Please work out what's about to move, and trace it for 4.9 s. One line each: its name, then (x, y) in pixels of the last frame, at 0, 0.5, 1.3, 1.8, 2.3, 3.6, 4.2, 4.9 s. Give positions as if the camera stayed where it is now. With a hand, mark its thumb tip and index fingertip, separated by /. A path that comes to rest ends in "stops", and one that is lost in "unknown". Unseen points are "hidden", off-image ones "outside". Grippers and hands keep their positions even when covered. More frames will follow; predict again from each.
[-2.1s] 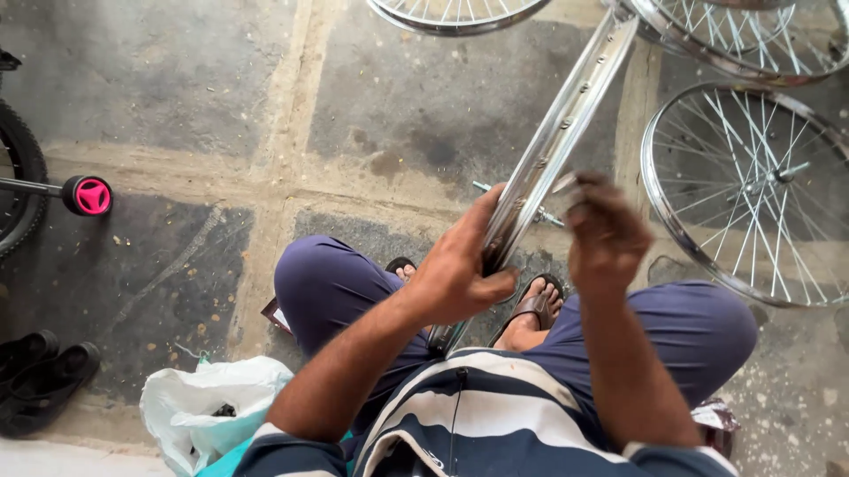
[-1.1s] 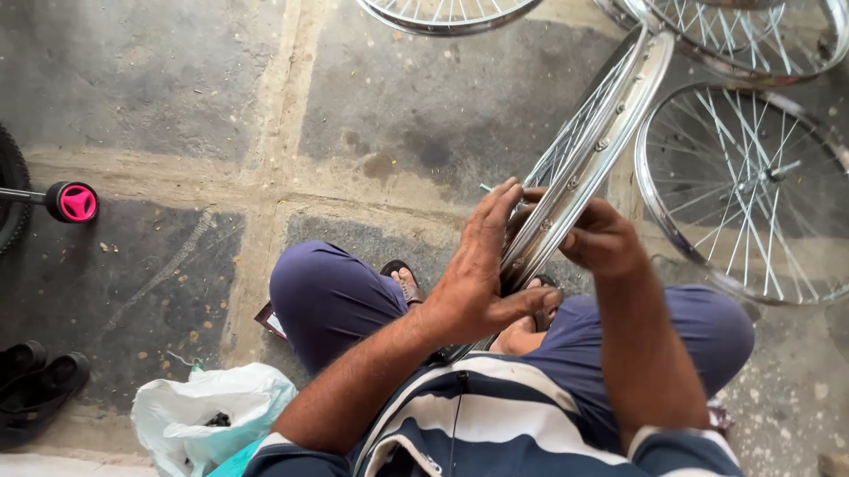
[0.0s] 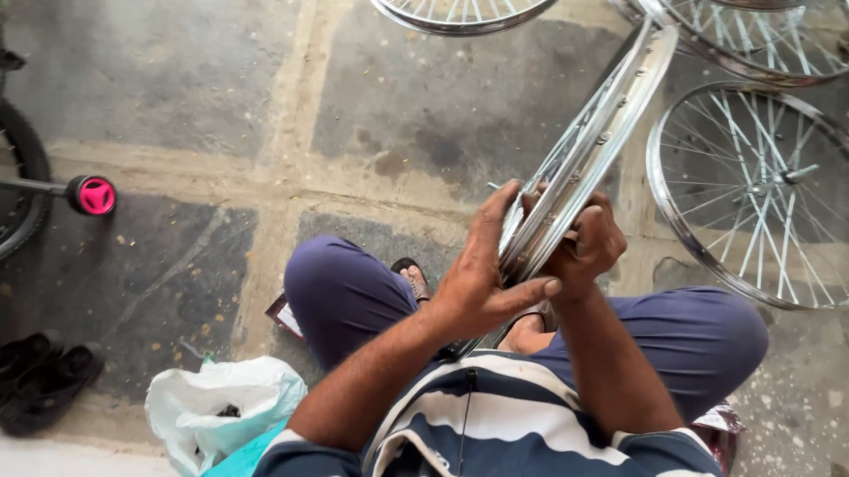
chrome spoked bicycle wheel: (570, 175) (568, 178) (556, 174) (565, 180) (569, 181) (549, 176) (551, 172) (555, 162)
small metal spoke wrench: (572, 235) hidden hidden hidden (569, 240) hidden (559, 204) (564, 208)
left hand: (551, 291)/(505, 186) (553, 293)/(507, 186) (540, 287)/(491, 186) (548, 297)/(502, 190) (550, 299)/(505, 192) (492, 320)/(479, 245) (539, 295)/(500, 176) (542, 286)/(490, 174)
right hand: (532, 214)/(561, 217) (538, 236)/(538, 193) (551, 232)/(538, 204) (574, 242)/(575, 209) (531, 235)/(542, 199) (562, 195)/(558, 181) (556, 199)/(558, 174) (543, 166)/(552, 138)

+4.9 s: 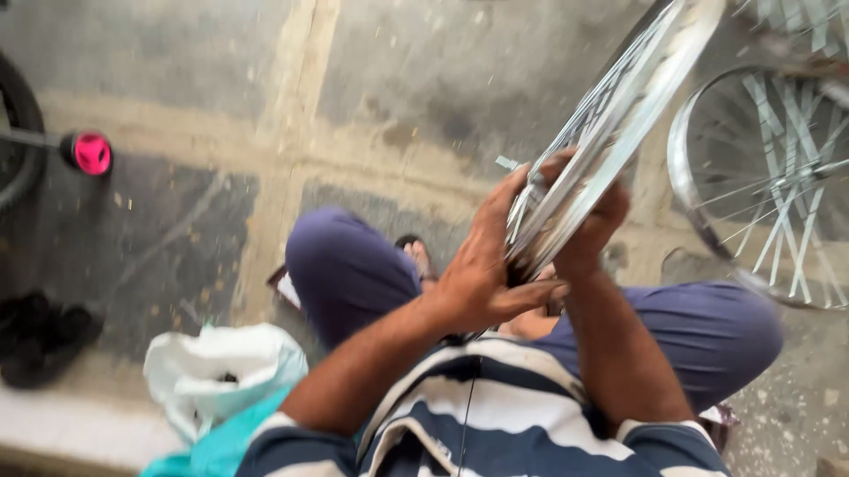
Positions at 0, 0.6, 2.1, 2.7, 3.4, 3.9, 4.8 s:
chrome spoked bicycle wheel: (584, 159) (576, 172) (593, 174) (599, 173) (587, 173) (595, 178) (592, 169)
small metal spoke wrench: (586, 208) (589, 211) (598, 220) hidden hidden hidden hidden
left hand: (559, 289)/(514, 168) (551, 298)/(506, 180) (535, 297)/(513, 190) (532, 296)/(518, 197) (530, 296)/(511, 191) (531, 301)/(519, 195) (524, 296)/(516, 190)
right hand: (569, 162)/(581, 133) (574, 233)/(610, 191) (597, 223)/(606, 192) (549, 237)/(546, 207) (561, 190)/(592, 210) (584, 237)/(566, 201) (578, 222)/(569, 184)

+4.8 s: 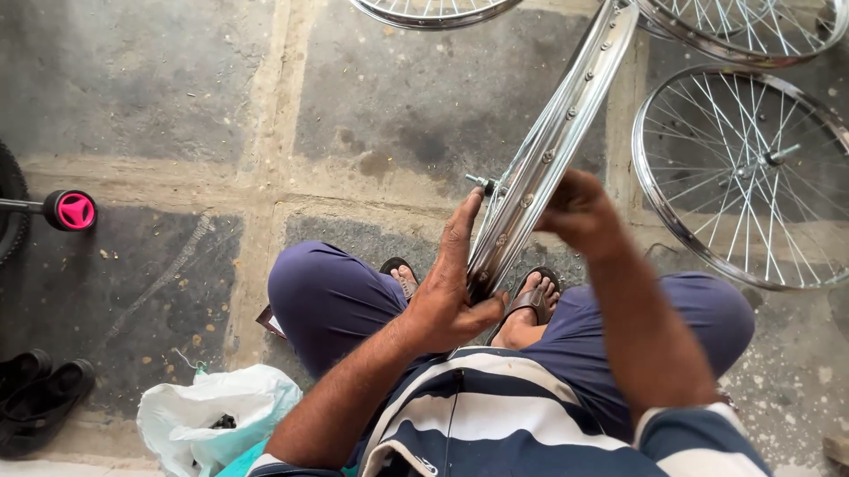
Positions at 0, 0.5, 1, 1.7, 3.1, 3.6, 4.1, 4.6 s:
left hand: (497, 296)/(471, 195) (483, 300)/(470, 216) (503, 294)/(469, 191) (504, 305)/(471, 205) (493, 310)/(465, 210) (499, 303)/(465, 203) (501, 307)/(470, 203) (493, 303)/(464, 208)
right hand: (537, 218)/(523, 183) (562, 158)/(571, 144) (547, 189)/(529, 168) (519, 188)/(527, 168) (496, 230)/(486, 208) (532, 206)/(528, 175) (570, 214)/(574, 167) (498, 234)/(480, 205)

